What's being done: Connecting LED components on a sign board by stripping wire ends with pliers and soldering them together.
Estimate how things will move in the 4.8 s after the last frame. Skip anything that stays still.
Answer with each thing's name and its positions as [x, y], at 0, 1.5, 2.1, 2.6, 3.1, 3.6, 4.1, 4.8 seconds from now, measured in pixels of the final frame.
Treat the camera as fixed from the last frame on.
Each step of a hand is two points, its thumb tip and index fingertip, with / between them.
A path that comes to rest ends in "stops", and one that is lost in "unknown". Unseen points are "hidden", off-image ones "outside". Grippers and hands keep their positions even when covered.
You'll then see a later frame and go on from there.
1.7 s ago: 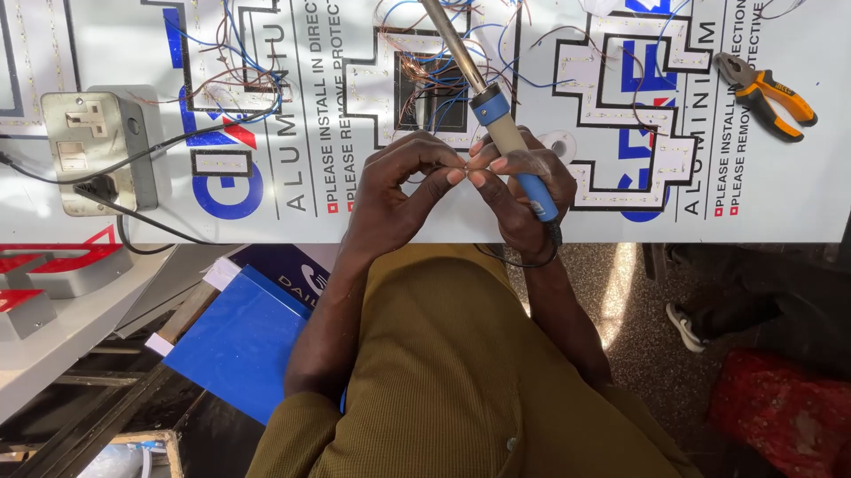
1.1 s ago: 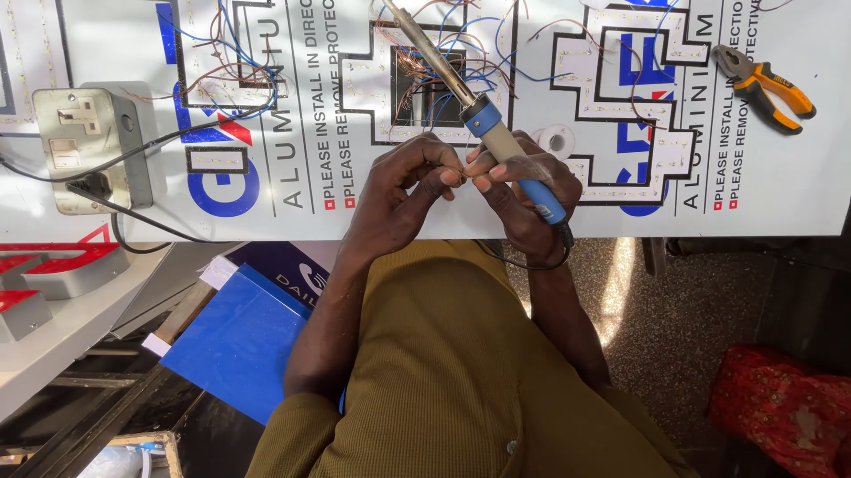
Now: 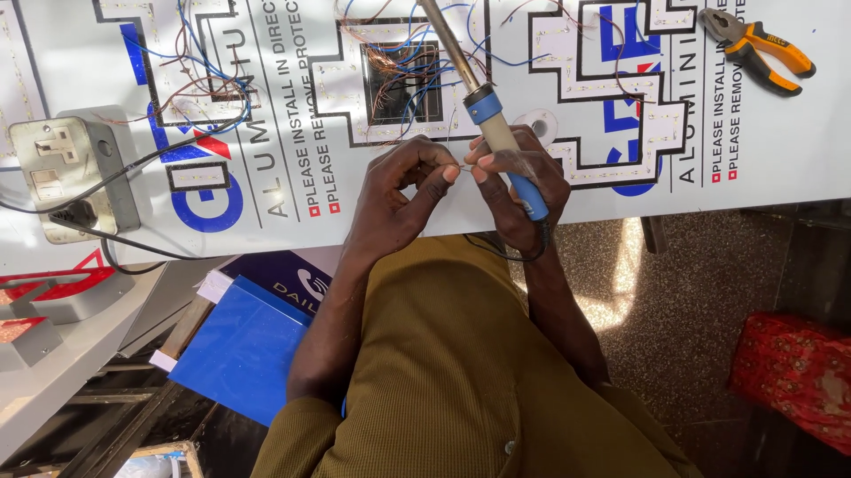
blue-handled soldering iron: [484, 105] [559, 95] [610, 74] [570, 71] [610, 73] [663, 111] [617, 112] [604, 99]
orange and black pliers: [753, 45] [753, 45] [744, 46] [721, 113] [644, 136] [660, 162] [644, 174] [609, 160]
short brown wire piece: [465, 167] [534, 227] hidden hidden hidden [674, 185] [649, 181] [648, 190]
left hand: [453, 166]/[455, 166] [554, 148]/[551, 158] [601, 129]/[601, 135] [608, 122]/[603, 123] [645, 137]/[641, 132] [682, 182]/[686, 175] [643, 188]/[637, 186] [634, 220]/[641, 210]
right hand: [474, 169]/[477, 160] [518, 159]/[560, 123] [697, 56]/[749, 8] [818, 82]/[732, 52] [614, 138]/[631, 81] [646, 182]/[651, 114] [614, 196]/[628, 146] [602, 159]/[596, 148]

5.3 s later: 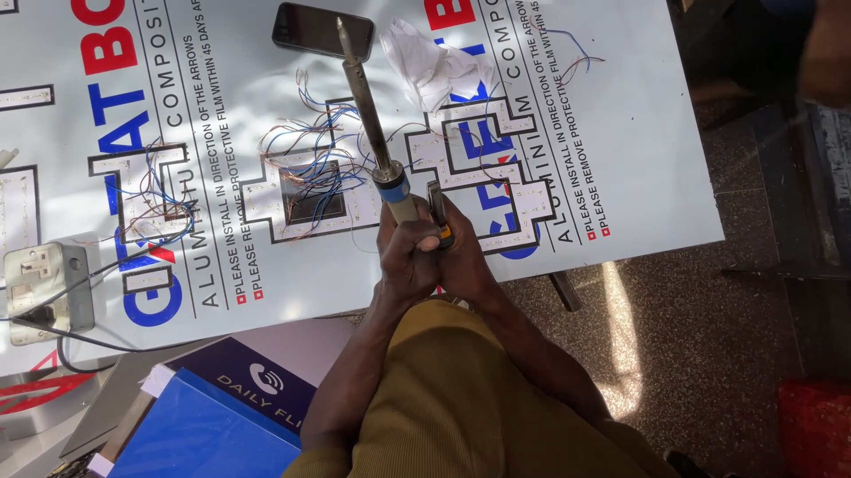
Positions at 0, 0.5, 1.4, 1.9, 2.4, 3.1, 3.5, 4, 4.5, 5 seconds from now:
blue-handled soldering iron: [392, 185] [402, 173] [165, 167] [201, 179] [237, 202] [299, 155] [338, 151] [343, 159] [352, 159] [382, 184]
orange and black pliers: [441, 226] [434, 217] [378, 191] [380, 217] [393, 248] [529, 181] [538, 185] stops
short brown wire piece: hidden hidden hidden [322, 230] [299, 281] [359, 252] [376, 233] [394, 212] [395, 209] [399, 243]
left hand: [429, 233]/[439, 231] [410, 230]/[426, 236] [203, 228]/[241, 224] [213, 254]/[256, 253] [232, 275]/[276, 284] [302, 206]/[334, 216] [346, 196]/[375, 208] [357, 207]/[385, 220] [361, 209]/[388, 223] [370, 236]/[391, 257]
right hand: [415, 237]/[409, 212] [401, 233]/[403, 207] [348, 200]/[361, 178] [346, 225]/[349, 202] [358, 229]/[367, 221] [513, 189]/[530, 170] [431, 208]/[431, 201] [407, 215]/[403, 211] [411, 209]/[407, 207] [407, 211]/[381, 213]

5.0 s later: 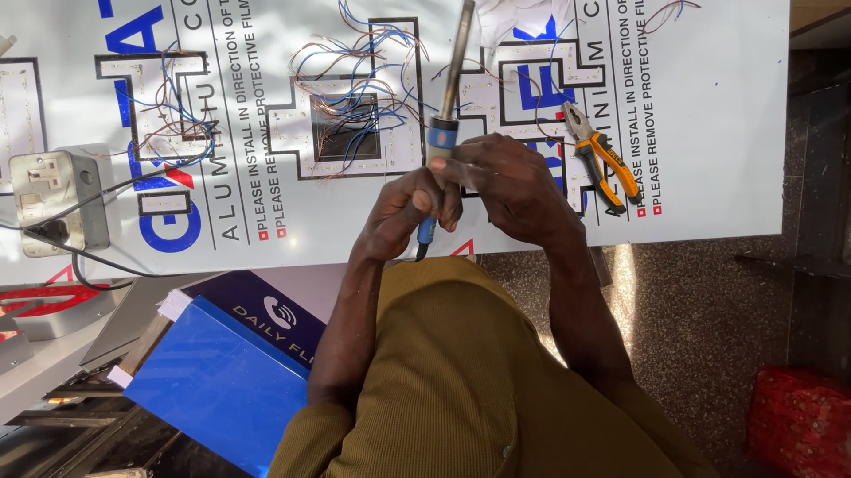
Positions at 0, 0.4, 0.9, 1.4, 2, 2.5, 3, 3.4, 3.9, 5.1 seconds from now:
blue-handled soldering iron: [443, 134] [542, 83] [554, 123] [501, 157] [468, 174] [450, 176] stops
short brown wire piece: [452, 204] [453, 238] [385, 192] [374, 176] [370, 154] stops
left hand: [423, 193]/[440, 218] [441, 224]/[446, 239] [350, 154]/[361, 162] [360, 157]/[359, 155] stops
right hand: [466, 169]/[438, 168] [475, 130]/[495, 107] [552, 189]/[579, 117] [538, 168]/[524, 153] [495, 185]/[488, 178] [479, 187]/[471, 180] [479, 187]/[472, 179] [479, 188]/[471, 180] [479, 189]/[473, 182] [474, 189]/[466, 181]

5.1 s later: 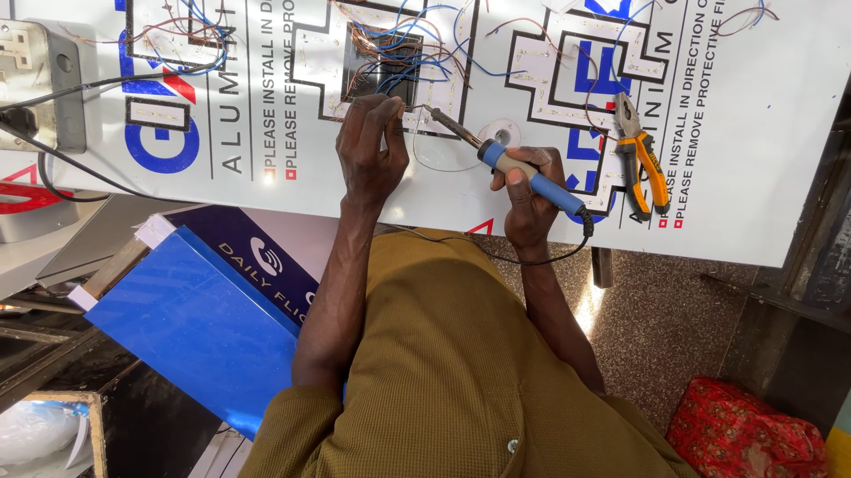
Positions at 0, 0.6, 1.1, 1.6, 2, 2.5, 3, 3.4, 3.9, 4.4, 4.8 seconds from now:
blue-handled soldering iron: [491, 153] [512, 137] [487, 110] [489, 113] [495, 114] [554, 127] [507, 94] [479, 71] [495, 56] [480, 57] [465, 67]
orange and black pliers: [637, 150] [637, 150] [637, 150] [637, 150] [637, 150] [637, 150] [637, 150] [657, 179] [634, 142] [534, 164] [505, 159]
short brown wire piece: [412, 108] [404, 109] [410, 147] [423, 153] [441, 159] [497, 167] hidden hidden hidden [509, 146] hidden
left hand: [397, 107]/[402, 105] [383, 110]/[387, 110] [378, 149]/[380, 148] [389, 160]/[391, 157] [413, 153]/[410, 136] [473, 164]/[490, 169] [502, 155]/[515, 164] [495, 128]/[517, 133] [492, 128]/[509, 113] [499, 134]/[511, 117] [487, 138]/[497, 116]
right hand: [519, 170]/[510, 159] [528, 172]/[519, 147] [457, 158]/[476, 148] [459, 158]/[479, 154] [470, 160]/[480, 158] [522, 163]/[532, 167] [502, 153]/[498, 109] [608, 141]/[639, 109] [631, 162]/[659, 133] [536, 182]/[529, 139] [496, 187]/[506, 131]

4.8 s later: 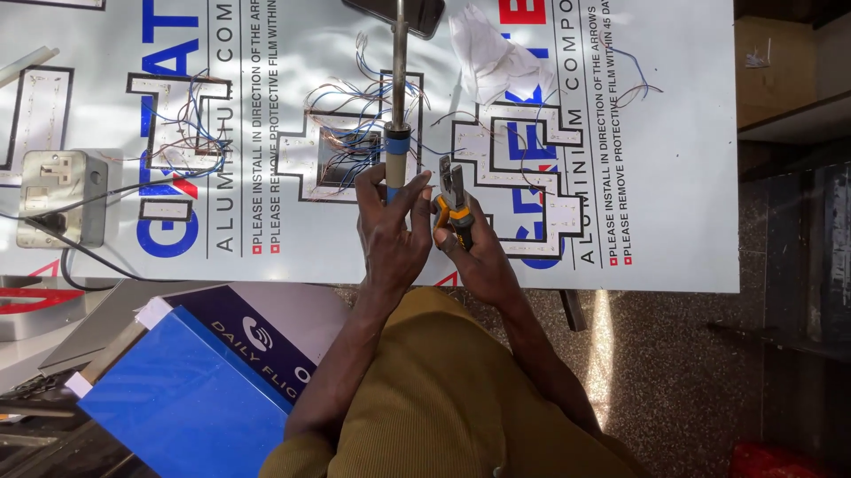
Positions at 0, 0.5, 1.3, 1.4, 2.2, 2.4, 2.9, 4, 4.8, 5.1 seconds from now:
blue-handled soldering iron: [396, 141] [410, 141] [384, 143] [382, 144] [344, 144] [345, 138] [360, 138] [448, 144] [437, 144] [424, 131]
orange and black pliers: [455, 212] [451, 203] [451, 211] [451, 210] [423, 204] [423, 199] [434, 199] [486, 216] [476, 215] [473, 217]
short brown wire piece: hidden hidden hidden hidden hidden hidden hidden [478, 205] [465, 202] [460, 200]
left hand: [423, 191]/[427, 173] [428, 189]/[433, 174] [428, 197]/[429, 194] [427, 198]/[428, 194] [395, 193]/[394, 191] [393, 188]/[392, 187] [405, 187]/[404, 187] [469, 200]/[474, 202] [460, 202]/[460, 203] [453, 192]/[453, 195]
right hand: [441, 231]/[445, 187] [441, 220]/[441, 182] [437, 228]/[439, 189] [436, 225]/[436, 185] [410, 223]/[406, 183] [410, 219]/[404, 177] [420, 216]/[413, 176] [473, 220]/[477, 193] [465, 220]/[463, 193] [461, 224]/[464, 204]

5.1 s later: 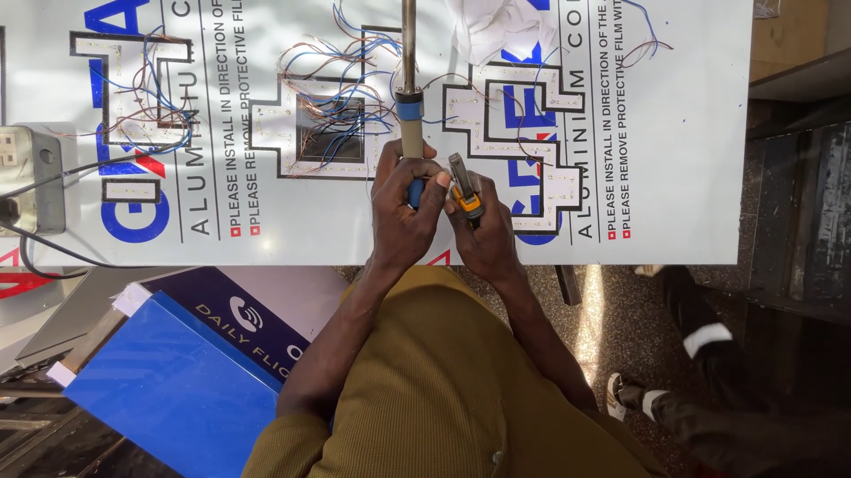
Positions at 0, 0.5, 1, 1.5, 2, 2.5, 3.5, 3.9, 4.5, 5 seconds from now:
blue-handled soldering iron: [410, 106] [407, 103] [426, 108] [456, 109] [450, 63] [388, 98] [322, 144] [260, 108] [294, 98] [467, 150]
orange and black pliers: [465, 197] [505, 183] [516, 184] [511, 194] stops
short brown wire piece: [451, 183] hidden hidden hidden hidden hidden hidden hidden hidden [351, 146]
left hand: [443, 174]/[443, 177] [439, 168]/[442, 174] [452, 171]/[454, 176] [460, 183]/[469, 187] [275, 69]/[283, 62] [384, 164]/[405, 148] [352, 218]/[321, 164] [162, 129]/[167, 122] [57, 92]/[71, 94] [329, 144]/[325, 136]
right hand: [452, 206]/[455, 184] [489, 187]/[498, 163] [501, 200]/[524, 165] [441, 215]/[440, 213] [421, 178]/[417, 167] [392, 196]/[395, 189] [329, 211]/[310, 185] [269, 174]/[277, 155] [303, 157]/[306, 141] [517, 169]/[505, 156]

